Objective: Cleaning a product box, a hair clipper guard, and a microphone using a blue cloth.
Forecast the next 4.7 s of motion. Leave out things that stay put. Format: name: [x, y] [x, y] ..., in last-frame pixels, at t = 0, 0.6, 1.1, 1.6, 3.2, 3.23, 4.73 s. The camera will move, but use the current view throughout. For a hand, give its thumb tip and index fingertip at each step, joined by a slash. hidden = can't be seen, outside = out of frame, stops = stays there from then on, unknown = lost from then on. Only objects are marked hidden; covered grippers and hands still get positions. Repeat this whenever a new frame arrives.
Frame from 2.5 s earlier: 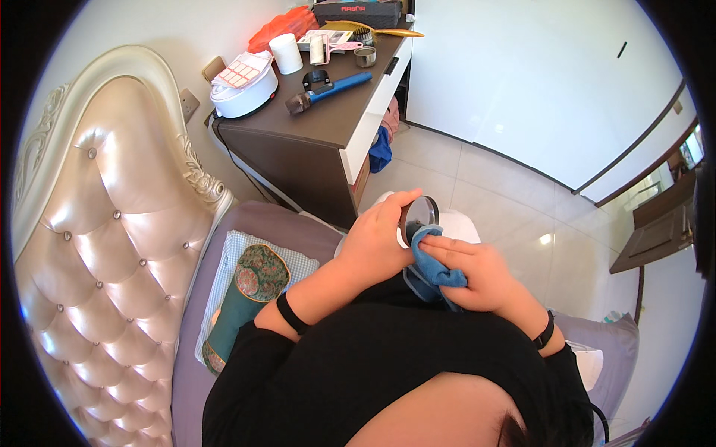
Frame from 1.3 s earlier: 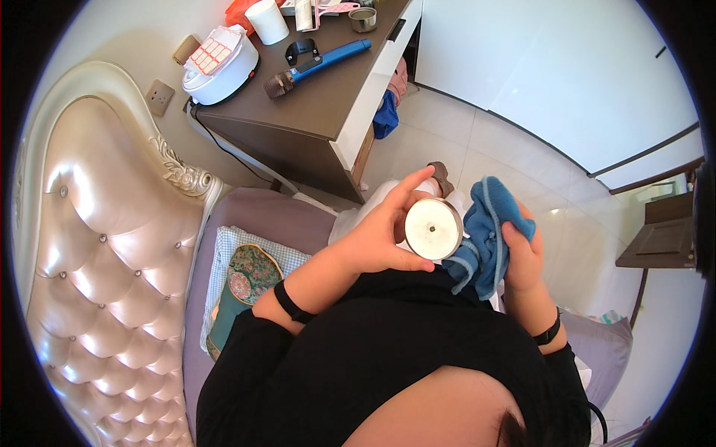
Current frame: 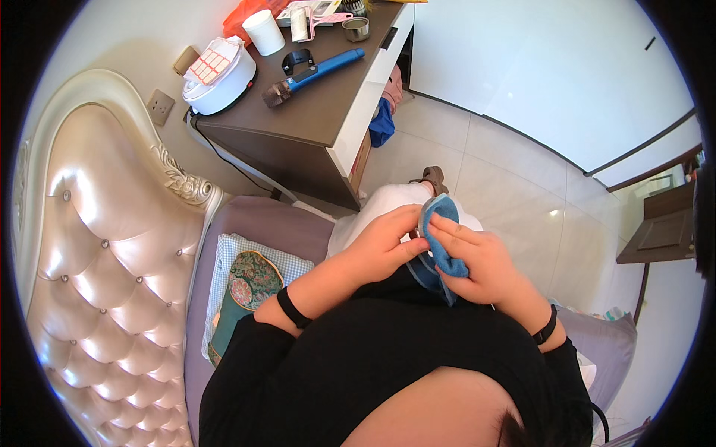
round metal lid with knob: [425, 227] [420, 230] [428, 253] [421, 227] [431, 230] [430, 228] [310, 126]
blue cloth: [440, 248] [447, 247] [466, 259] [455, 249] [450, 260] [450, 259] [366, 142]
left hand: [430, 246]/[438, 221] [434, 266]/[434, 220] [412, 261]/[444, 250] [421, 255]/[439, 212] [438, 257]/[436, 208] [437, 255]/[436, 204] [329, 147]/[309, 122]
right hand: [447, 271]/[431, 226] [447, 266]/[437, 220] [473, 250]/[451, 222] [460, 241]/[440, 203] [447, 230]/[439, 217] [448, 227]/[441, 214] [367, 116]/[364, 118]

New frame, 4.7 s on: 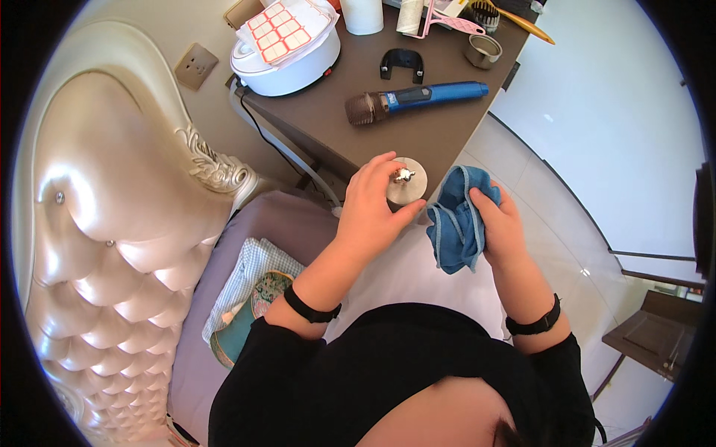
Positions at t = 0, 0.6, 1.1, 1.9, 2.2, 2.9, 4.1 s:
round metal lid with knob: [405, 180] [409, 162] stops
blue cloth: [459, 218] [452, 192] [453, 120] [456, 129] [484, 240] [522, 328] [541, 327]
blue microphone: [416, 98] [416, 98] [419, 100] [425, 118] [500, 164] [520, 281] [544, 300]
left hand: [415, 206]/[402, 168] [416, 195]/[408, 142] [383, 136]/[363, 94] [397, 152]/[341, 102] [445, 241]/[441, 174] [470, 328]/[482, 282] [491, 368]/[525, 311]
right hand: [474, 189]/[465, 184] [453, 168]/[446, 159] [458, 112]/[453, 84] [456, 137]/[454, 97] [481, 205]/[488, 171] [544, 303]/[538, 293] [537, 341]/[557, 304]

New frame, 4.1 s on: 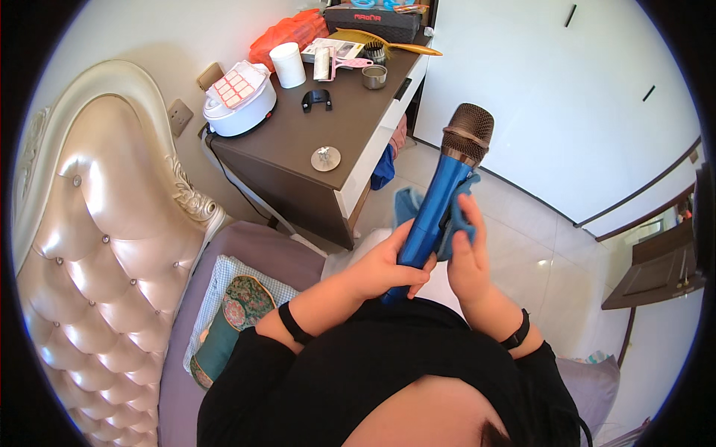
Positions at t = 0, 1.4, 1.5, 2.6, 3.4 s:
blue cloth: [447, 218] [446, 219] [444, 223] [435, 257] [470, 234]
blue microphone: [441, 199] [462, 235] [464, 237] [465, 252] [471, 255]
left hand: [425, 278]/[436, 222] [423, 277]/[432, 283] [424, 280]/[432, 285] [422, 281]/[425, 299] [431, 272]/[436, 294]
right hand: [451, 231]/[452, 194] [489, 220]/[469, 203] [488, 222]/[467, 205] [463, 279]/[452, 237] [488, 246]/[489, 213]

